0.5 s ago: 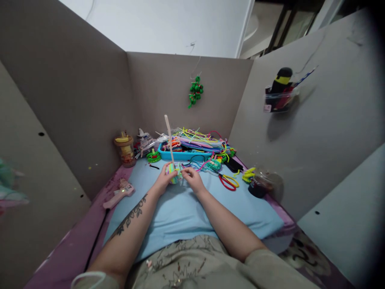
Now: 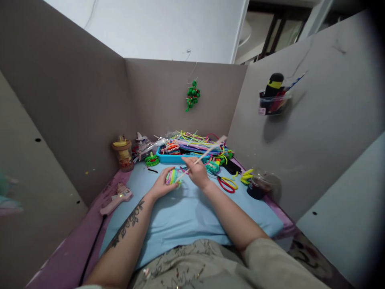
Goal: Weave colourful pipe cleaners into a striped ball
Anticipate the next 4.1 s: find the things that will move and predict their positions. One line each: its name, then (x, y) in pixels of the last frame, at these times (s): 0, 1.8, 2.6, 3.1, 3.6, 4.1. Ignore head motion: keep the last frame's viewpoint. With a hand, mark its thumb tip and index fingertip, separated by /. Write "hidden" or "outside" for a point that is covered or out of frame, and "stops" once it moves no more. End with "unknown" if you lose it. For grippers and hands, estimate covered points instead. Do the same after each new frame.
striped pipe cleaner ball: (173, 177) hidden (168, 171) (165, 173) (155, 171) (166, 171)
pale pink pipe cleaner: (203, 156) (177, 158) (173, 165) (162, 155) (160, 185) (176, 156)
right hand: (188, 166)/(180, 158) (179, 162)/(178, 164) (173, 175)/(173, 171) (171, 180)/(168, 180) (168, 221)/(163, 229) (184, 147)/(185, 148)

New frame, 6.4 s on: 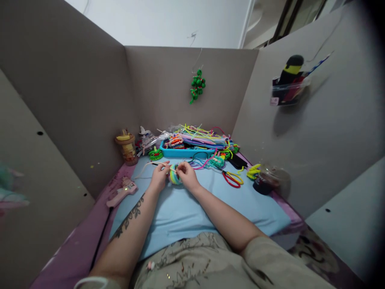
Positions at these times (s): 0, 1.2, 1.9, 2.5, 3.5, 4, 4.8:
pale pink pipe cleaner: (148, 165) (145, 163) (149, 164) (151, 169) (155, 158) (152, 158) (157, 156)
left hand: (171, 164)/(170, 166) (170, 165)/(167, 169) (175, 169)/(170, 157) (177, 171)/(171, 159) (177, 169)/(173, 160) (178, 171)/(172, 159) (179, 174)/(174, 162)
right hand: (177, 170)/(179, 169) (173, 179)/(176, 173) (177, 171)/(178, 171) (180, 170)/(178, 171) (176, 173)/(179, 168) (176, 172)/(178, 169) (181, 165)/(180, 160)

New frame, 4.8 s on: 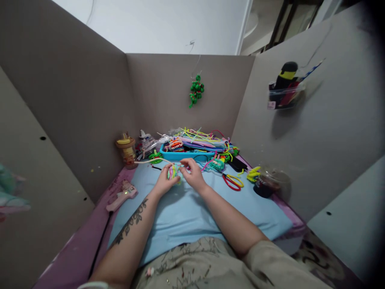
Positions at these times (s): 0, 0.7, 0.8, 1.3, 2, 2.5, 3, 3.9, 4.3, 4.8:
striped pipe cleaner ball: (174, 172) (179, 178) (179, 178) (174, 173) (175, 171) (176, 171) (177, 174) (173, 171) (167, 169) (172, 172)
pale pink pipe cleaner: (158, 159) (181, 154) (185, 159) (189, 165) (182, 166) (181, 166) (181, 169) (177, 166) (171, 180) (177, 180)
left hand: (179, 177)/(174, 165) (182, 185)/(182, 169) (183, 186)/(183, 170) (179, 177)/(175, 164) (178, 177)/(174, 163) (180, 177)/(175, 164) (181, 180)/(178, 165) (180, 178)/(173, 163) (171, 169)/(165, 162) (173, 169)/(170, 163)
right hand: (181, 168)/(180, 163) (184, 162)/(182, 164) (188, 157)/(186, 159) (184, 159)/(185, 157) (180, 176)/(177, 167) (182, 176)/(178, 165) (181, 181)/(176, 168) (179, 174)/(175, 167) (176, 205)/(166, 198) (184, 173)/(178, 170)

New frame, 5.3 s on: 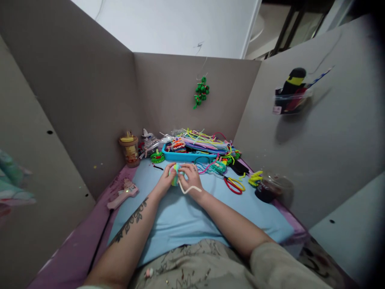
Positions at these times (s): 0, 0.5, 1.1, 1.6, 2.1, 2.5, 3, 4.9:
pale pink pipe cleaner: (191, 188) (198, 193) (178, 161) (180, 154) (181, 156) (175, 160) (173, 166) (168, 175)
left hand: (175, 169)/(176, 164) (180, 173)/(179, 164) (182, 176)/(180, 165) (179, 175)/(175, 163) (185, 184)/(181, 166) (186, 184)/(181, 167) (186, 182)/(179, 165) (181, 183)/(178, 167)
right hand: (180, 174)/(178, 171) (181, 173)/(182, 174) (181, 174)/(182, 176) (184, 175)/(181, 169) (186, 169)/(186, 169) (183, 173)/(184, 175) (184, 175)/(183, 177) (232, 165)/(233, 163)

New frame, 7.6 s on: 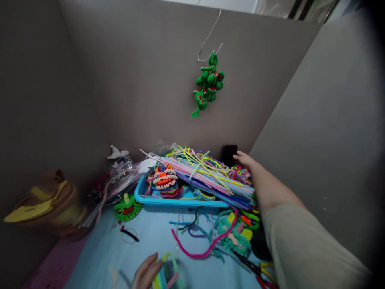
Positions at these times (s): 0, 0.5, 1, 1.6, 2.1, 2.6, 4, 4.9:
blue tray of pipe cleaners: (191, 186) (191, 186) (191, 186) (190, 195) (185, 204) (191, 253) stops
teal pipe cleaner creature: (233, 235) (233, 235) (233, 235) (233, 235) (233, 235) (233, 235) (283, 203) outside
right hand: (230, 155)/(231, 155) (231, 155)/(233, 159) (237, 140)/(232, 139) (166, 208)/(163, 204) (159, 211)/(157, 205) (265, 228)/(254, 215) (311, 201)/(293, 192) outside/(198, 281)

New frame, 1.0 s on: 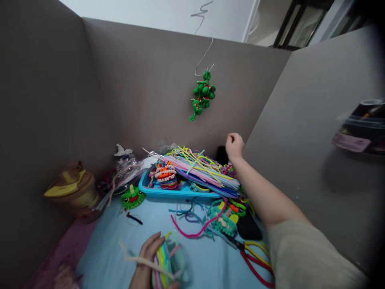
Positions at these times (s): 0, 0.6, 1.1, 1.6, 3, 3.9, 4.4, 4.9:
striped pipe cleaner ball: hidden (163, 262) (156, 260) (154, 255) (155, 255) (158, 269) (167, 279) (161, 272)
pale pink pipe cleaner: hidden (136, 259) (128, 255) (131, 251) (131, 251) (135, 261) (147, 258) (138, 249)
blue tray of pipe cleaners: (188, 181) (187, 187) (183, 192) (187, 219) stops
teal pipe cleaner creature: (222, 219) (222, 219) (222, 219) (222, 219) (265, 194) (283, 251) stops
right hand: (228, 141)/(225, 140) (166, 197)/(164, 194) (161, 199)/(159, 195) (248, 211)/(241, 202) (285, 190)/(273, 184) (196, 246)/(192, 241) (179, 281)/(175, 272) (176, 285)/(181, 264)

